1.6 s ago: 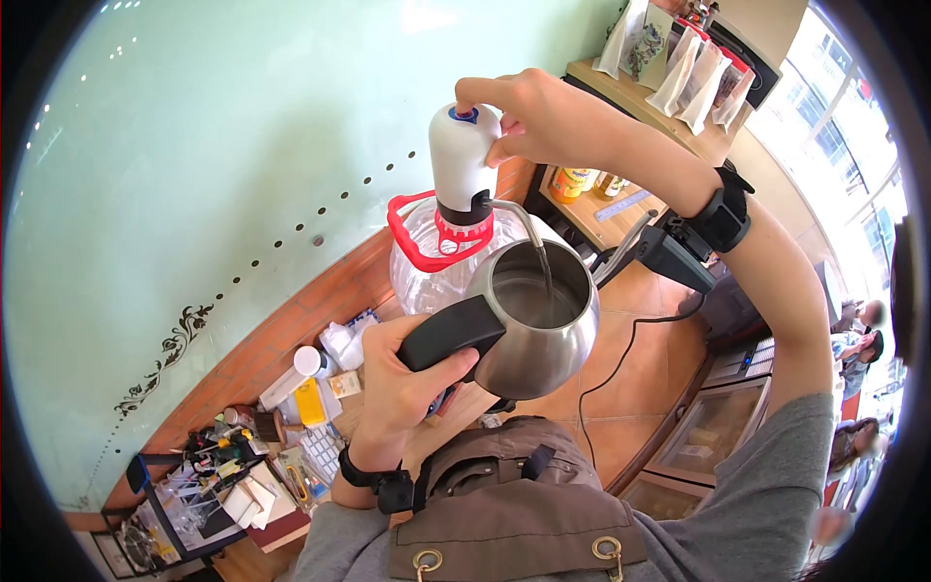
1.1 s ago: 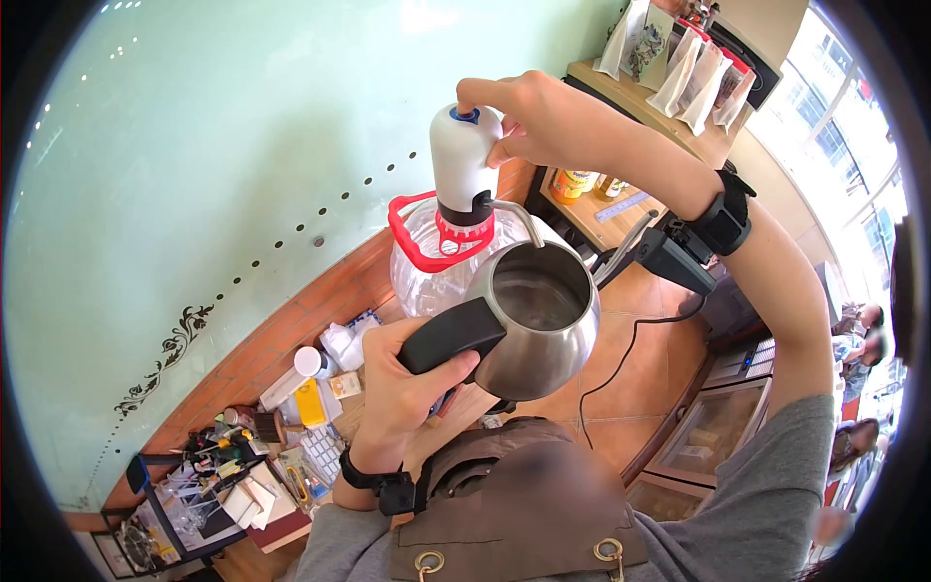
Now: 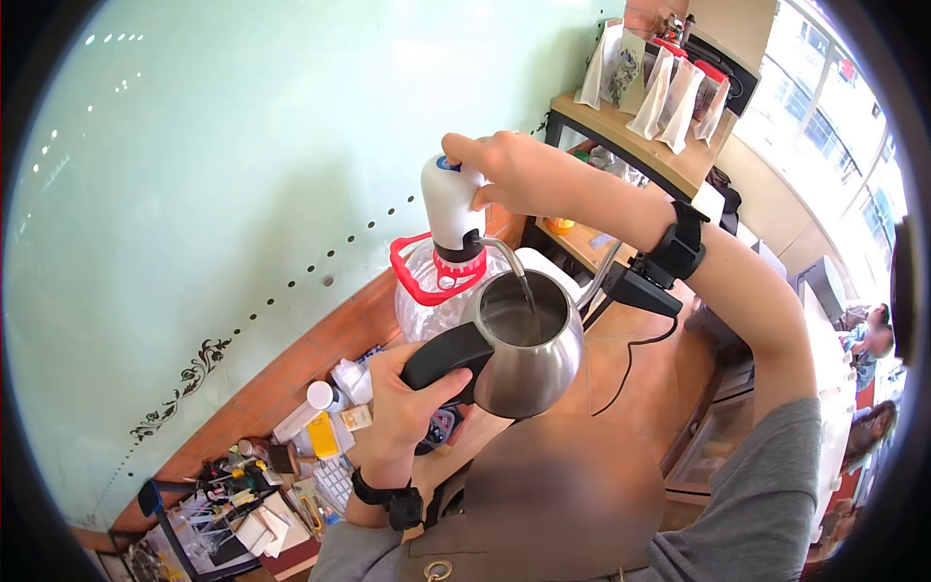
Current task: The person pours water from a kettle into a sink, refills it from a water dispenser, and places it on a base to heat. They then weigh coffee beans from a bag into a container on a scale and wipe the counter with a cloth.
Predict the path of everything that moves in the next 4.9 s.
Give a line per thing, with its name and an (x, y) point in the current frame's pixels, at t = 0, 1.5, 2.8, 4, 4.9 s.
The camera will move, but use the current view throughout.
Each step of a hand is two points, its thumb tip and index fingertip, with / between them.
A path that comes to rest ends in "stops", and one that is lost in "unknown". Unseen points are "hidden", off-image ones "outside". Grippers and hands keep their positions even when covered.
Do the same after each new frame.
stainless steel gooseneck kettle: (524, 346) (527, 343) (529, 340) hidden (516, 365)

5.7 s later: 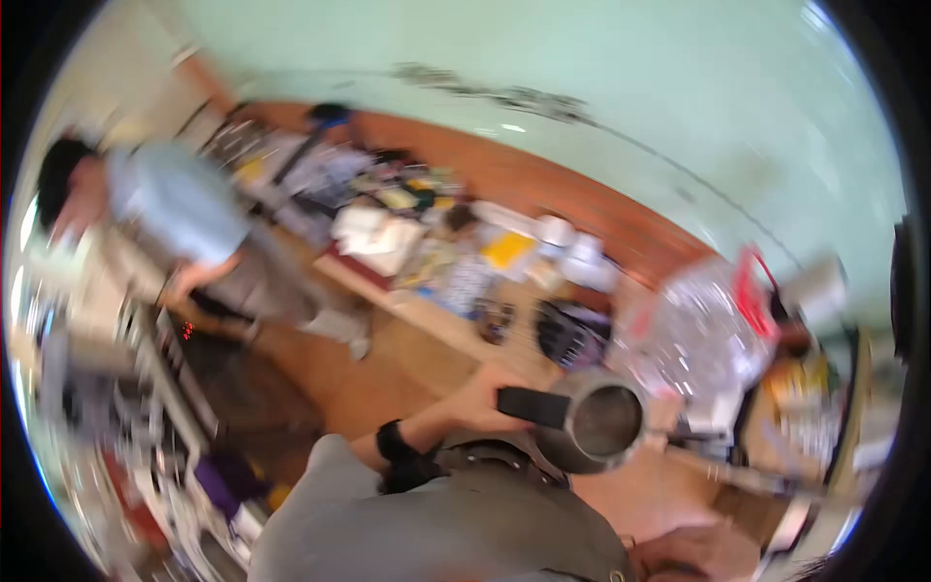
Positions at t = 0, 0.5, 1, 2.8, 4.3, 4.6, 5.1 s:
stainless steel gooseneck kettle: (594, 422) (336, 413) (201, 426) hidden (100, 331) stops
left hand: (531, 426)/(529, 410) (301, 457)/(300, 455) (192, 456)/(195, 462) unknown
right hand: (657, 580)/(643, 552) (463, 487)/(460, 482) (397, 411)/(404, 418) unknown

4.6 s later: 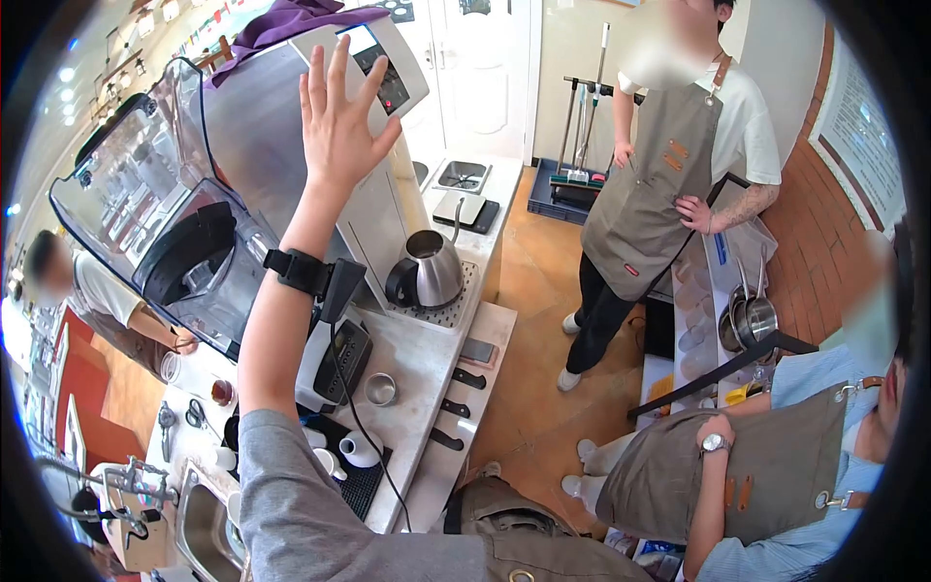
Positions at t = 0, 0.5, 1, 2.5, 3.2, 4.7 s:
left hand: (393, 113)/(387, 61) (392, 110)/(387, 62) (389, 112)/(386, 62) (391, 112)/(386, 65) (390, 116)/(385, 67) (394, 248)/(379, 229)
right hand: (705, 430)/(705, 433) (709, 434)/(709, 436) (710, 428)/(710, 430) (709, 394)/(708, 392) (708, 410)/(710, 411) unknown

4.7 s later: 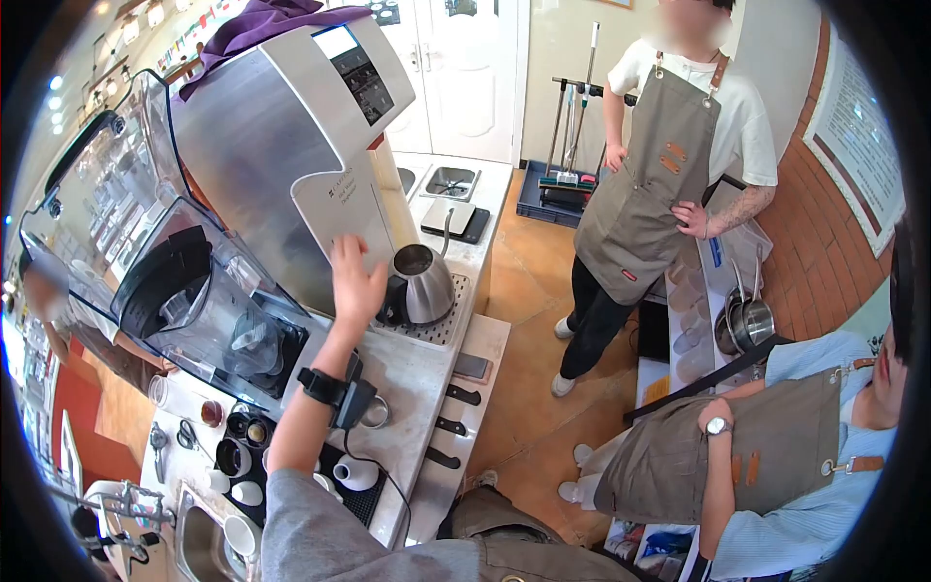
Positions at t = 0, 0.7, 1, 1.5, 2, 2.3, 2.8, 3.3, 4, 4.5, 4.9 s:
stainless steel gooseneck kettle: (422, 285) (415, 282) (414, 274) (473, 467) outside outside hidden hidden hidden hidden hidden
left hand: (380, 268)/(364, 248) (390, 294)/(386, 288) (382, 279)/(379, 270) (354, 403)/(359, 389) outside outside unknown

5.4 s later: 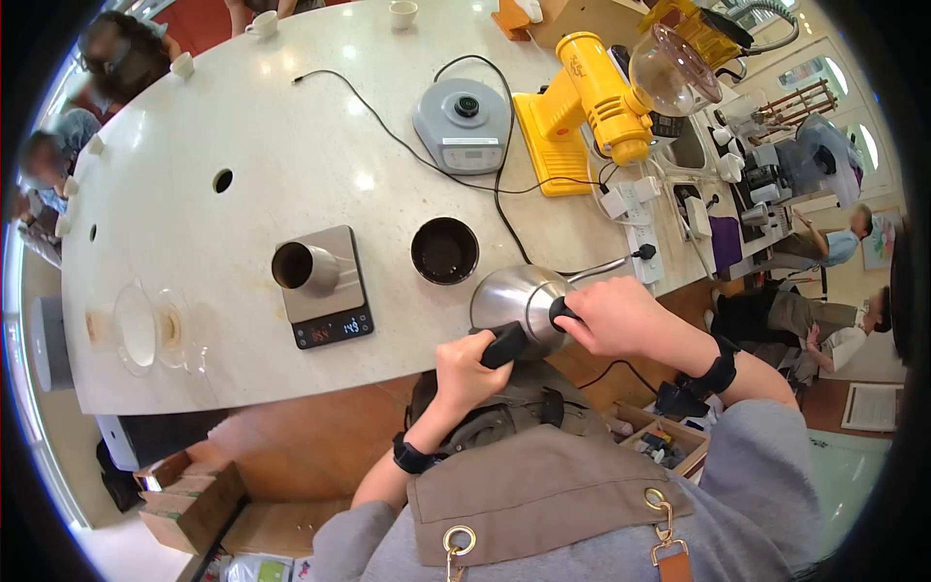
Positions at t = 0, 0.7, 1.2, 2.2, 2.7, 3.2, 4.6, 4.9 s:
stainless steel gooseneck kettle: (518, 310) (517, 310) (519, 310) (490, 110) (464, 88) (475, 88) stops
steel kettle lid with black knob: (550, 313) (549, 311) (550, 312) (494, 46) (464, 46) (485, 49) stops
left hand: (506, 351)/(494, 350) (505, 352)/(493, 349) (504, 351)/(494, 350) (444, 122)/(441, 123) (429, 82)/(427, 84) (443, 84)/(430, 56) (476, 194)/(467, 166) (472, 191)/(460, 161)
right hand: (563, 323)/(589, 319) (568, 334)/(582, 316) (564, 334)/(584, 323) (593, 432)/(590, 437) (592, 433)/(586, 438) (598, 416)/(592, 424) (605, 402)/(601, 410) (604, 400)/(600, 406)

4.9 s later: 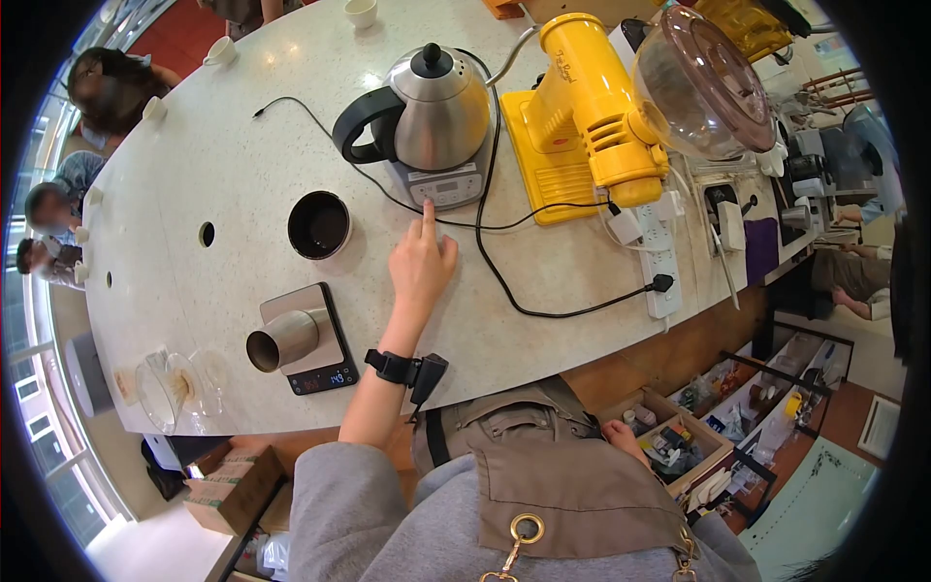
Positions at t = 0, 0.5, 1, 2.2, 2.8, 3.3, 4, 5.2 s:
left hand: (445, 237)/(429, 203) (471, 240)/(466, 207) (480, 247)/(458, 199) (468, 251)/(453, 197) (467, 249)/(451, 196) (472, 247)/(455, 196) (543, 294)/(531, 290) (458, 481)/(467, 479)
right hand: (605, 425)/(600, 431) (604, 419)/(600, 427) (603, 419)/(598, 425) (612, 416)/(607, 422) (608, 420)/(604, 426) (604, 417)/(600, 425) (588, 410)/(583, 413) (602, 419)/(600, 424)

